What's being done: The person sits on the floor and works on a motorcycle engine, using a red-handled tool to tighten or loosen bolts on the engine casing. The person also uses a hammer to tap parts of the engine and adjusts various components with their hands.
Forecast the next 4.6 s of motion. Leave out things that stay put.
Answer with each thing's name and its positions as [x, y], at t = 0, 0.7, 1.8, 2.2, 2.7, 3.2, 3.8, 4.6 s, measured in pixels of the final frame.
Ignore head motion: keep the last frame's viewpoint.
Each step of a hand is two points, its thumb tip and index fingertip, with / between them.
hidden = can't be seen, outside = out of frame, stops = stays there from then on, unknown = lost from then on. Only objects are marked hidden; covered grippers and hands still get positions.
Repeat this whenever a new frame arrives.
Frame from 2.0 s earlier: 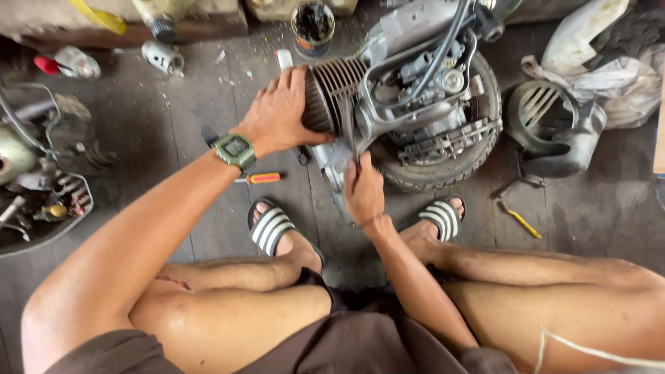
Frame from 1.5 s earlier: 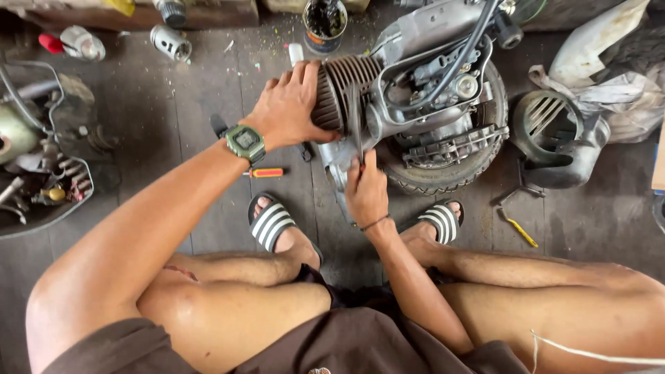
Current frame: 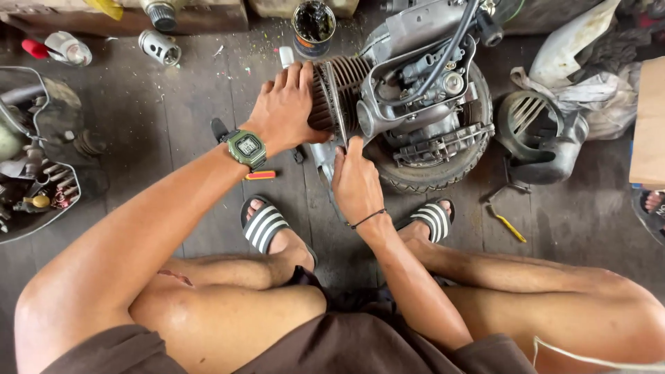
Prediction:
red-handled wire brush: [339, 112] [344, 128] [366, 170] [375, 171] [351, 161] [388, 144] [376, 149] [396, 144]
right hand: [339, 155]/[352, 156] [346, 164]/[353, 163] [372, 192]/[380, 197] [382, 186]/[394, 187] [371, 174]/[385, 173] [401, 159]/[413, 159] [388, 163]/[400, 161] [403, 167]/[417, 169]

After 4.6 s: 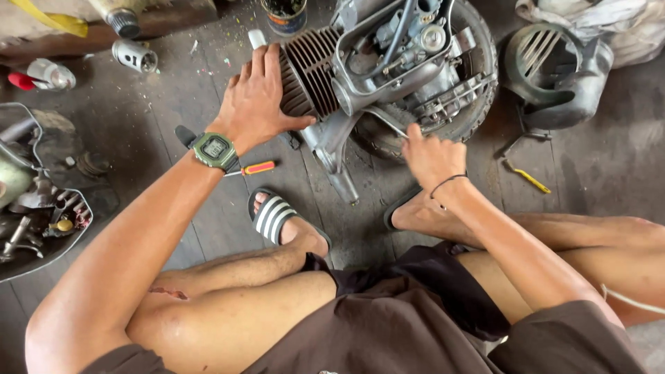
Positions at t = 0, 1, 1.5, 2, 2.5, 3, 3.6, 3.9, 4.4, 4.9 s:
red-handled wire brush: [391, 124] [331, 154] [363, 126] [388, 131] [358, 152] [355, 137] [313, 150] [368, 174] [335, 149] [397, 169]
right hand: [401, 147]/[416, 146] [362, 172]/[365, 160] [384, 137]/[396, 132] [397, 147]/[413, 147] [377, 170]/[386, 169] [375, 163]/[379, 155] [339, 159]/[343, 156] [393, 190]/[401, 189] [359, 182]/[350, 153] [412, 193]/[404, 172]

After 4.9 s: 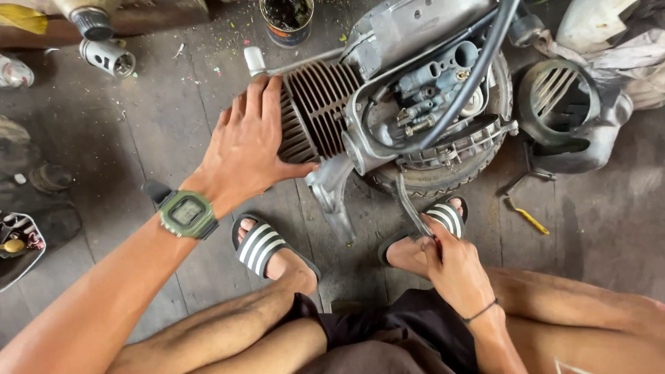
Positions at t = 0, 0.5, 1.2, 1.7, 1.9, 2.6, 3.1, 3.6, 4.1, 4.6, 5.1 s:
red-handled wire brush: [414, 213] [377, 196] [478, 204] [484, 154] [372, 218] [326, 159] [294, 109] [319, 133] [343, 179] [339, 153] [338, 145]
left hand: [314, 166]/[270, 71] [312, 168]/[280, 72] [321, 161]/[285, 71] [316, 156]/[278, 71] [312, 158]/[276, 74] [314, 166]/[274, 79] [315, 167]/[276, 79] [311, 163]/[275, 76] stops
right hand: [429, 244]/[421, 217] [389, 223]/[385, 188] [479, 241]/[478, 205] [462, 212]/[497, 172] [384, 267]/[393, 228] [342, 224]/[343, 180] [335, 194]/[322, 138] [340, 216]/[334, 161] [350, 214]/[353, 188] [344, 205]/[349, 174] [344, 199]/[348, 168]

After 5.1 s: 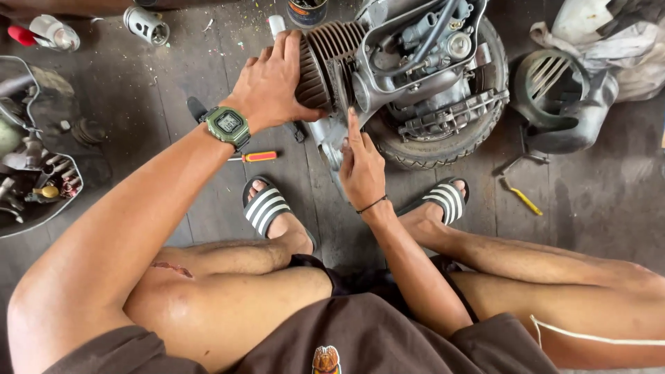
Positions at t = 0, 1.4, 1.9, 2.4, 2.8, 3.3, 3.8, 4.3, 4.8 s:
red-handled wire brush: [344, 96] [330, 111] [313, 46] [312, 35] [304, 32] [302, 32] [310, 9] hidden hidden
left hand: [317, 112]/[293, 29] [317, 112]/[288, 29] [314, 109]/[287, 30] [313, 102]/[286, 24] [318, 115]/[288, 33] [326, 115]/[290, 33] [326, 113]/[289, 30] [324, 113]/[286, 31] [325, 112]/[292, 49]
right hand: [348, 149]/[352, 113] [342, 152]/[343, 122] [332, 125]/[330, 65] [333, 120]/[332, 60] [329, 103]/[331, 44] [346, 46]/[351, 42] [300, 13]/[304, 10] [285, 23]/[300, 17] [272, 23]/[291, 18]

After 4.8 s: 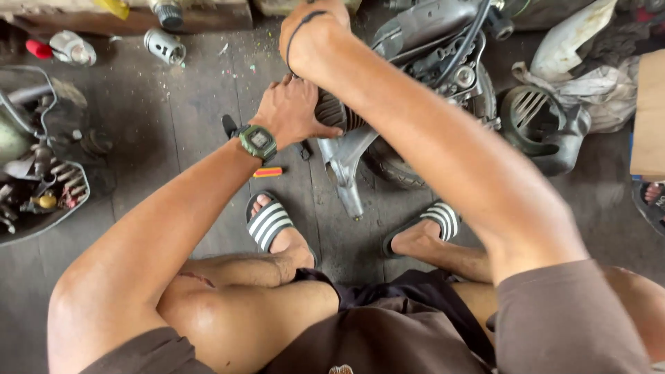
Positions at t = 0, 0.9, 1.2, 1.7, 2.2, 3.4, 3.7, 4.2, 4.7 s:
red-handled wire brush: hidden [341, 69] [352, 120] [330, 140] [342, 134] [301, 133] [303, 128] [303, 144] [303, 140]
left hand: [336, 133]/[310, 74] [327, 139]/[309, 65] [321, 139]/[314, 62] [286, 144]/[287, 73] [270, 117]/[267, 101] [254, 120]/[246, 113] [254, 122]/[245, 116] [346, 92]/[340, 36] [344, 122]/[338, 76]
right hand: [296, 50]/[312, 47] [365, 119]/[363, 94] [357, 185]/[363, 138] [339, 184]/[341, 156] [344, 181]/[350, 151] [299, 165]/[308, 141] [291, 155]/[307, 137] [291, 169]/[307, 148] [291, 167]/[309, 147]

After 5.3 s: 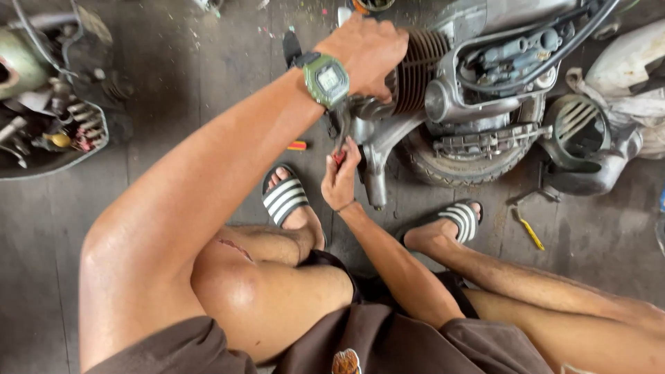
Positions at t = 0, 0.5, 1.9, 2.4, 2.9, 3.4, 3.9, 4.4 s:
red-handled wire brush: [343, 130] [343, 119] [346, 170] [559, 171] [566, 141] [552, 171] [556, 167] [583, 132]
left hand: [384, 100]/[384, 50] [384, 100]/[389, 42] [391, 103]/[386, 47] [383, 105]/[384, 22] [382, 111]/[383, 28] [380, 110]/[384, 27] [377, 107]/[379, 23] [386, 104]/[387, 21]
right hand: [330, 159]/[346, 138] [326, 153]/[345, 133] [335, 205]/[350, 184] [516, 174]/[549, 179] [526, 142]/[550, 147] [521, 182]/[530, 178] [524, 161]/[538, 162] [566, 134]/[574, 134]

